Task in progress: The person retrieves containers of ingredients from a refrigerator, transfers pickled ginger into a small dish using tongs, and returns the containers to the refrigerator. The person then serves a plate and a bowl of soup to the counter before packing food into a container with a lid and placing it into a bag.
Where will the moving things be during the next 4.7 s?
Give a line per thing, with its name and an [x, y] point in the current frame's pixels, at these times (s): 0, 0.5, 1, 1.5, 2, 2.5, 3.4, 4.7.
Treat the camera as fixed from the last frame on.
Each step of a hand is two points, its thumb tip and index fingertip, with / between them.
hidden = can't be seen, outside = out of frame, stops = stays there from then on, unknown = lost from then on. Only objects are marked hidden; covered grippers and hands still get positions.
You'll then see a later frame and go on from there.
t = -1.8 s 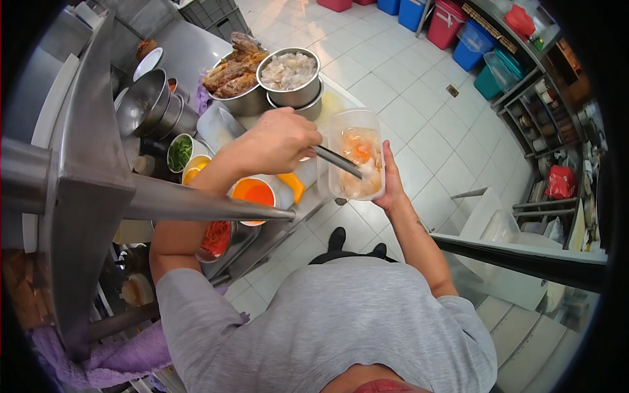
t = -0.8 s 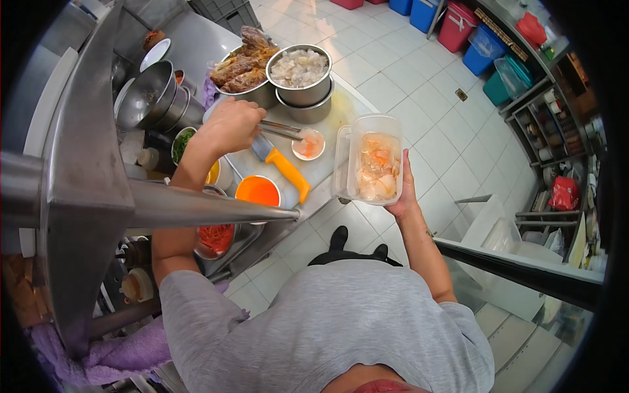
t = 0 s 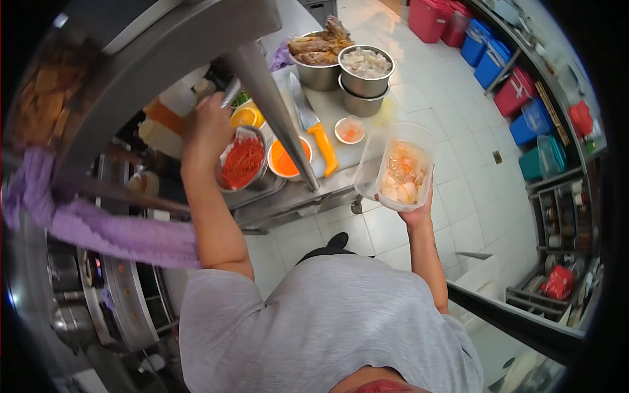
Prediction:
metal tongs: [231, 94] [228, 138] hidden hidden hidden hidden hidden hidden
clear plastic tub of pickled ginger: [405, 169] [407, 205] [398, 289] outside outside outside hidden hidden
clear plastic lid: [372, 165] [366, 200] [393, 251] outside outside outside hidden hidden
left hand: [224, 112]/[224, 106] [232, 142]/[223, 143] [390, 246]/[398, 236] outside outside outside outside outside
right hand: [431, 166]/[401, 157] [437, 201]/[401, 189] [423, 307]/[410, 275] outside/[374, 391] outside outside outside outside

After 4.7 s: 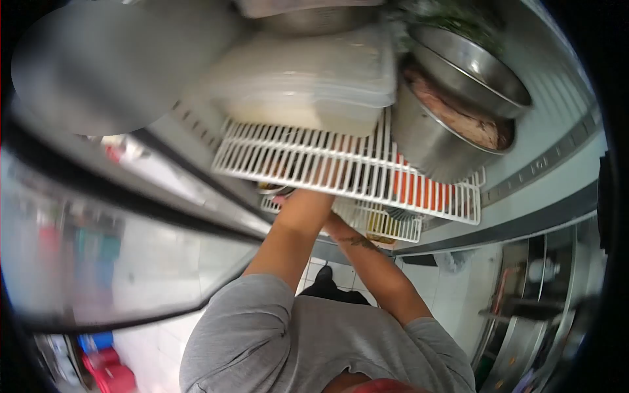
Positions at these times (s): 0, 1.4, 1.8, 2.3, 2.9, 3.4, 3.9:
stacked steel bowls of raw seafood: hidden outside outside outside outside [143, 390] [226, 384]
steel bowl of cooked meat: outside outside outside outside outside [132, 389] [180, 351]
left hand: [349, 160]/[349, 151] outside outside outside outside outside/[147, 388] [203, 367]/[207, 355]
right hand: [297, 184]/[304, 164] outside outside outside outside [144, 392]/[140, 383] outside/[230, 371]

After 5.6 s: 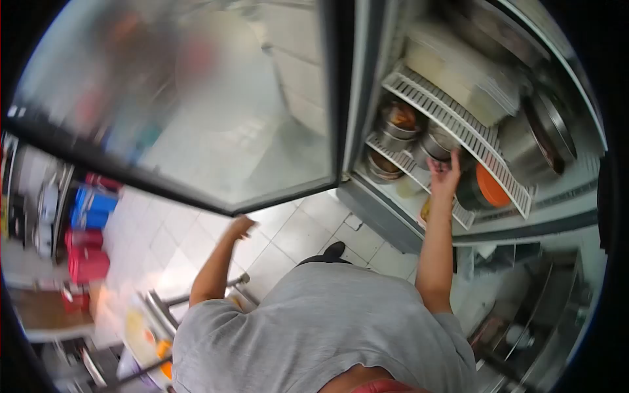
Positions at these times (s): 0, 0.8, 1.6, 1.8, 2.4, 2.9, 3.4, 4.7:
small white dish: [149, 336] [149, 336] [149, 336] [149, 336] [149, 336] [150, 336] [138, 326] [97, 320]
glass refrigerator door: [197, 108] [233, 123] [303, 290] [400, 319] outside stops
left hand: [253, 221]/[250, 221] [101, 187]/[115, 169] outside outside [207, 379]/[209, 371] [184, 334]/[187, 330] [133, 295]/[135, 294] [127, 382]/[128, 384]
right hand: [453, 152]/[451, 151] [340, 280]/[352, 251] outside/[238, 379] [251, 392]/[230, 373] [190, 374]/[167, 368] [157, 336]/[137, 336] [141, 323]/[131, 333] [100, 319]/[93, 327]

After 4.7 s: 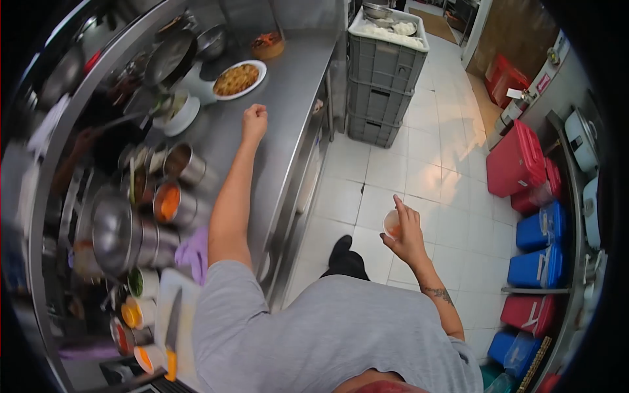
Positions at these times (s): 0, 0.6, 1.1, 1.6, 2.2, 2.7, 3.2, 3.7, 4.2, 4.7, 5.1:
small white dish: [394, 224] [374, 128] [359, 124] [364, 128] [384, 136] [480, 235] [455, 209] [539, 288] [568, 267] [566, 224] [565, 216]
white plate with omelette: [238, 80] [243, 73] [241, 76] [241, 78] [271, 76] [433, 125] [415, 117] [541, 214] [559, 224] [560, 202] [560, 199]
left hand: [264, 113]/[263, 108] [264, 89]/[262, 82] [244, 95]/[241, 97] [228, 96]/[226, 94] [252, 98]/[247, 89] [415, 147]/[418, 128] [393, 105]/[402, 104] [522, 202]/[525, 199] [546, 215]/[547, 212] [549, 196]/[550, 193] [550, 193]/[548, 192]
right hand: [386, 237]/[397, 197] [369, 150]/[370, 114] [357, 147]/[356, 112] [361, 154]/[361, 118] [378, 162]/[383, 126] [467, 268]/[493, 242] [430, 230]/[458, 219] [515, 303]/[532, 298] [554, 275]/[564, 267] [557, 228]/[563, 221] [557, 217]/[563, 212]

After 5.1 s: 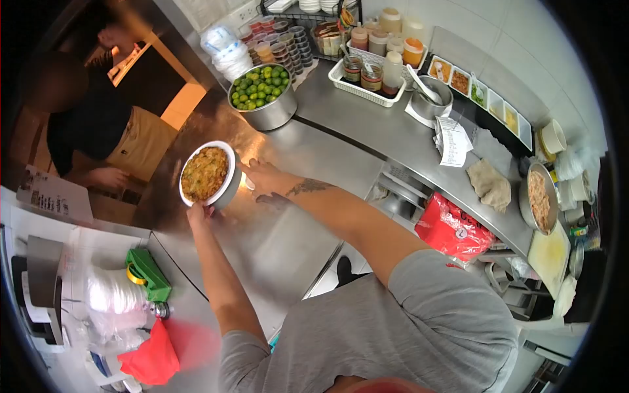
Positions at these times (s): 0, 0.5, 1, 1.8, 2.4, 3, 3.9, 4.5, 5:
small white dish: [252, 181] [247, 171] [115, 215] stops
white plate with omelette: [207, 174] [132, 150] stops
beige cloth: [489, 184] [489, 184] [488, 174] [528, 215] stops
left hand: [204, 201]/[202, 198] [266, 180]/[251, 172] [475, 247]/[479, 238] [470, 341]/[472, 336] outside outside unknown
right hand: [257, 199]/[239, 162] [405, 164]/[410, 137] [504, 182]/[508, 179] [413, 367]/[415, 367] outside outside outside unknown

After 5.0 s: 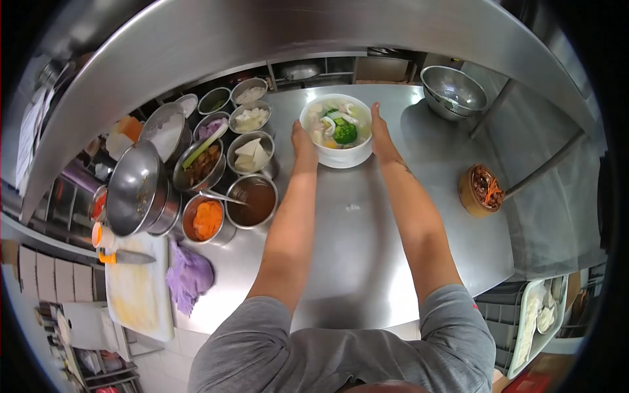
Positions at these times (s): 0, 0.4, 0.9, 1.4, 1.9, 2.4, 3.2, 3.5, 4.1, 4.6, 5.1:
white bowl of soup with saucer: [338, 128] [345, 193] [263, 381] outside outside outside hidden hidden hidden hidden hidden
left hand: [296, 120]/[309, 116] [288, 191]/[303, 180] [227, 387]/[230, 372] outside outside unknown
right hand: [378, 102]/[364, 112] [393, 149]/[374, 158] [286, 342]/[277, 330] outside outside outside unknown

